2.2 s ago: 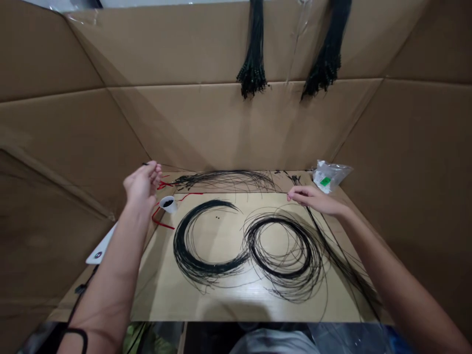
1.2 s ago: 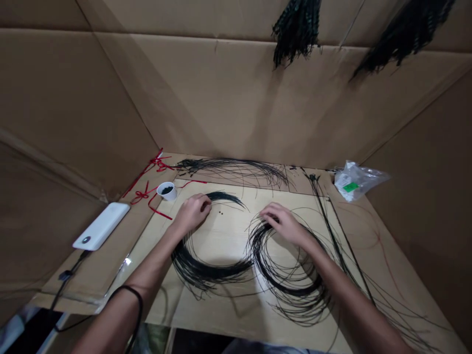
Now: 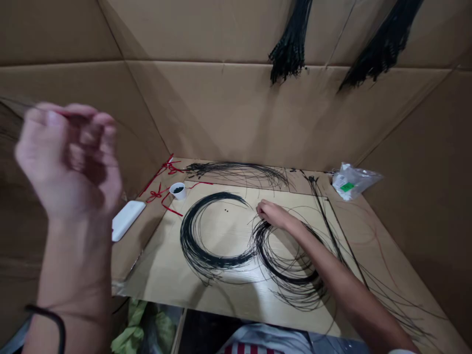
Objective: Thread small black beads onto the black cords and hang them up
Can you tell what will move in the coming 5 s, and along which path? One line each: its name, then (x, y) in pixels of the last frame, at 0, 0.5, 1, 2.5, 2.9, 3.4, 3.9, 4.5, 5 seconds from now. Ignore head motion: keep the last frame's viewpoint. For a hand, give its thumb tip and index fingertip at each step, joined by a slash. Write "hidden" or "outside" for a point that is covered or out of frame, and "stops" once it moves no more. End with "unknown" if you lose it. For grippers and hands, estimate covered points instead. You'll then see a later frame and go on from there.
thin black cord: (81, 116) hidden hidden (217, 312) (227, 317) (270, 277) (268, 267) (264, 261) (258, 258)
thin black cord: (258, 210) (258, 210) (259, 208) outside hidden (300, 280) (270, 289) (265, 263) (259, 260)

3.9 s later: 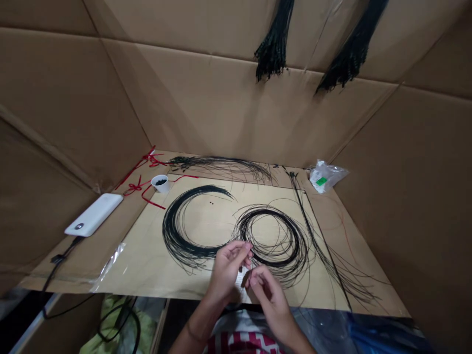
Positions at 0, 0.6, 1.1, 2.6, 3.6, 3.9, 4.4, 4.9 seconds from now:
small white plastic cup: (161, 184) (161, 184) (161, 184) (161, 184) (161, 184) (162, 183) (202, 195) (223, 204)
thin black cord: (249, 253) (245, 247) (240, 245) (236, 237) (233, 229) (236, 225) (234, 227) (231, 228)
thin black cord: (251, 272) (246, 249) (241, 246) (239, 239) (236, 231) (239, 227) (238, 229) (236, 229)
pile of small black beads: (161, 182) (161, 182) (161, 182) (161, 182) (161, 182) (161, 182) (202, 193) (219, 205)
left hand: (254, 246)/(252, 249) (252, 251)/(251, 261) (245, 246)/(244, 257) (238, 222)/(235, 224) (214, 205)/(214, 207) (171, 183)/(163, 175) (210, 193)/(206, 185) (228, 204)/(226, 197)
right hand: (256, 275)/(253, 283) (242, 229)/(238, 233) (236, 233)/(234, 238) (238, 238)/(236, 245) (231, 218)/(232, 227) (236, 216)/(235, 224) (229, 217)/(227, 223) (225, 216)/(223, 219)

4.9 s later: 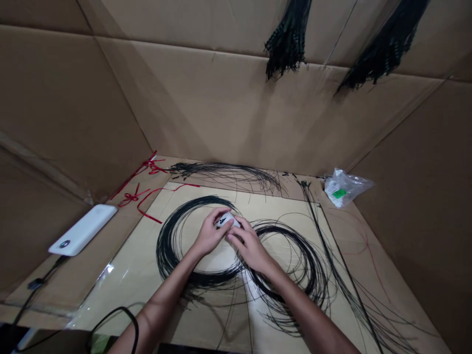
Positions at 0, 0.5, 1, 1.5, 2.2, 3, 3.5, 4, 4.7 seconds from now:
small white plastic cup: (227, 220) (224, 223) (224, 226) (224, 226) (224, 227) (230, 226) (170, 197) (156, 198) (164, 196)
thin black cord: (236, 250) (231, 253) (232, 253) (232, 254) (232, 253) (236, 257) (243, 248) (250, 243) (249, 243)
thin black cord: (241, 252) (238, 254) (238, 255) (238, 256) (239, 255) (243, 259) (247, 250) (253, 245) (252, 245)
left hand: (233, 220)/(231, 211) (211, 202)/(223, 208) (213, 202)/(224, 209) (217, 205)/(227, 214) (217, 206)/(229, 215) (234, 232)/(234, 218) (179, 198)/(168, 192) (167, 198)/(150, 189) (233, 231)/(233, 235)
right hand: (229, 235)/(226, 238) (225, 235)/(221, 238) (225, 237)/(223, 242) (227, 239)/(224, 244) (229, 239)/(226, 245) (233, 242)/(230, 246) (246, 235)/(242, 239) (255, 228)/(253, 233) (250, 232)/(250, 237)

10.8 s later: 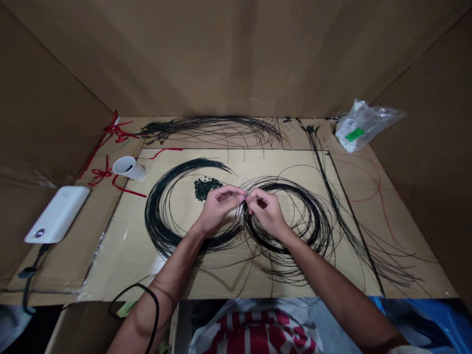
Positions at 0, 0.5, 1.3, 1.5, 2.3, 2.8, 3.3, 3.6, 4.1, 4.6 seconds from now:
left hand: (245, 199)/(245, 195) (244, 200)/(241, 195) (243, 197)/(241, 198) (243, 198)/(240, 196) (241, 198)/(238, 199) (237, 194)/(233, 197) (235, 193)/(232, 194) (229, 191)/(230, 194) (232, 193)/(233, 194) (240, 193)/(238, 190)
right hand: (247, 199)/(252, 210) (244, 198)/(248, 208) (242, 198)/(245, 207) (241, 199)/(244, 208) (240, 202)/(242, 209) (241, 201)/(243, 208) (240, 201)/(240, 201) (243, 198)/(245, 203) (246, 200)/(246, 203) (246, 200)/(249, 206)

